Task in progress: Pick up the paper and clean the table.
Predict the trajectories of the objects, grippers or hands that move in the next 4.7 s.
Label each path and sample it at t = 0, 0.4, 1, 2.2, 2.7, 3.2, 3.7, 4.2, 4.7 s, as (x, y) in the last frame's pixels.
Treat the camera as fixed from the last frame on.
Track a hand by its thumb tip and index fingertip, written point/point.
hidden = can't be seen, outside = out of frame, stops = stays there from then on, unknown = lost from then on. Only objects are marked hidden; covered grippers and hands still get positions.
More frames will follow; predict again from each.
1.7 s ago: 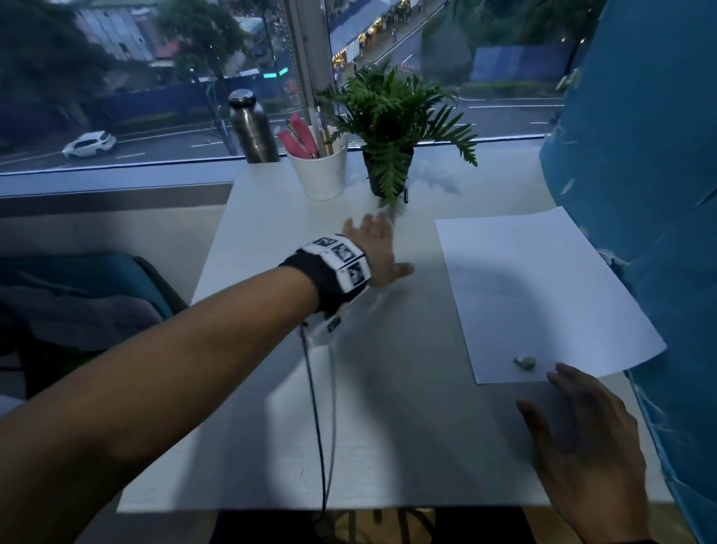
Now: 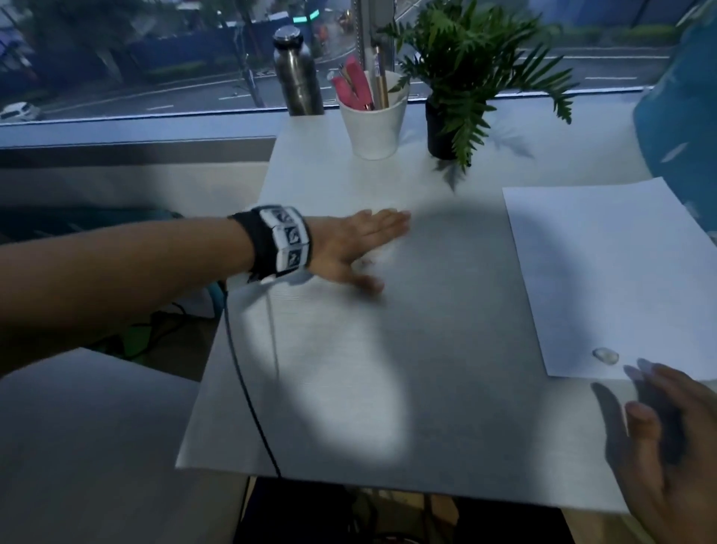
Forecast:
left hand: (382, 287)/(405, 224) (330, 283)/(328, 227) (411, 279)/(400, 230) (407, 295)/(360, 233) (357, 319)/(326, 258) (485, 337)/(468, 273) (411, 370)/(400, 286) (339, 353)/(349, 280) (320, 460)/(357, 384)

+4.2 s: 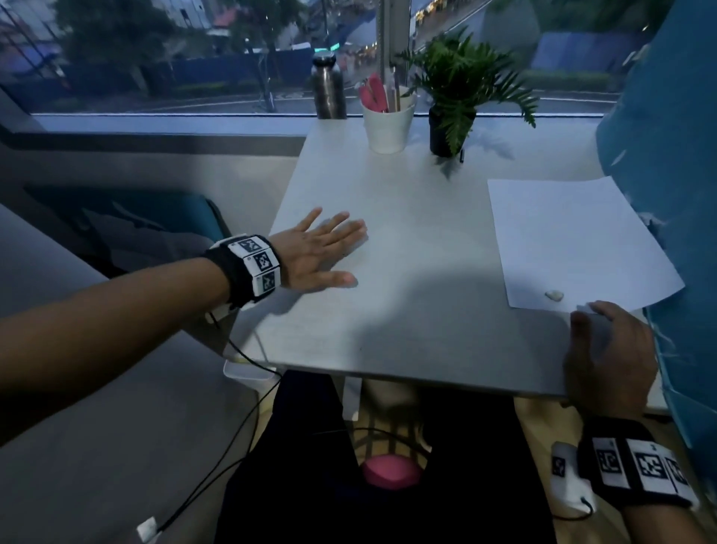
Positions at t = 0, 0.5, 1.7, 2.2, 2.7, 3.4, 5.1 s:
left hand: (354, 280)/(363, 231) (336, 350)/(366, 304) (354, 327)/(380, 282) (318, 332)/(346, 286) (369, 387)/(406, 340) (455, 273)/(441, 231) unknown

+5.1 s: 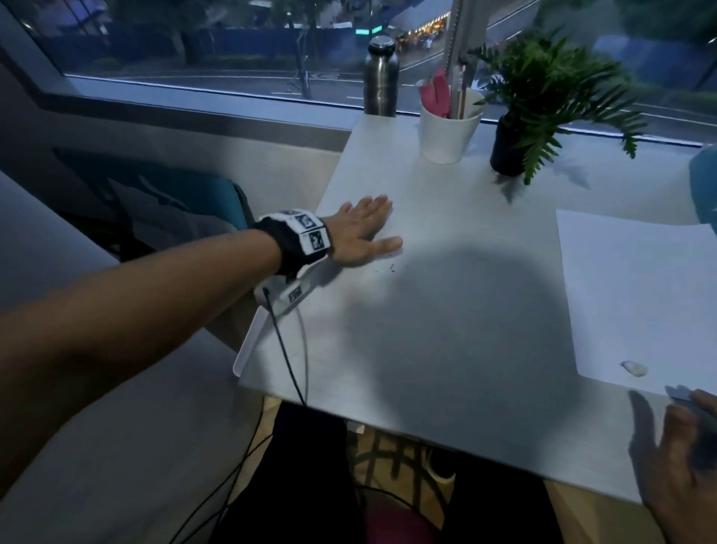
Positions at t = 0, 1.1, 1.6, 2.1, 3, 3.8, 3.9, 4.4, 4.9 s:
small white plastic bin: (249, 345) hidden hidden hidden hidden (256, 283) (254, 284) (259, 289) (264, 265)

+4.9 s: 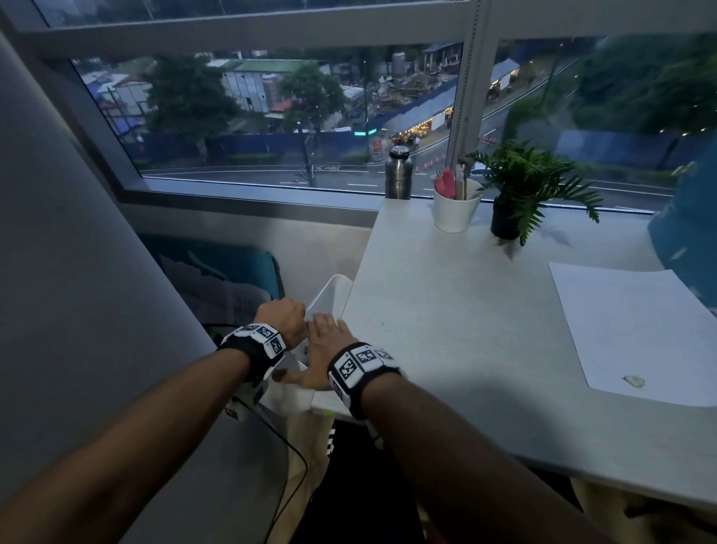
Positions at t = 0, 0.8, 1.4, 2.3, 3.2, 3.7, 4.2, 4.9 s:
small white plastic bin: (320, 311) (308, 350) (306, 351) (306, 357) (306, 330) (304, 345) hidden hidden
left hand: (304, 317)/(293, 315) (291, 326)/(285, 322) (290, 330)/(285, 324) (285, 337)/(279, 333) (276, 333)/(269, 330) (270, 334)/(264, 338) unknown
right hand: (277, 375)/(310, 316) (310, 355)/(350, 300) (299, 370)/(338, 316) (319, 370)/(373, 317) (259, 381)/(286, 367) (347, 407)/(344, 334) unknown

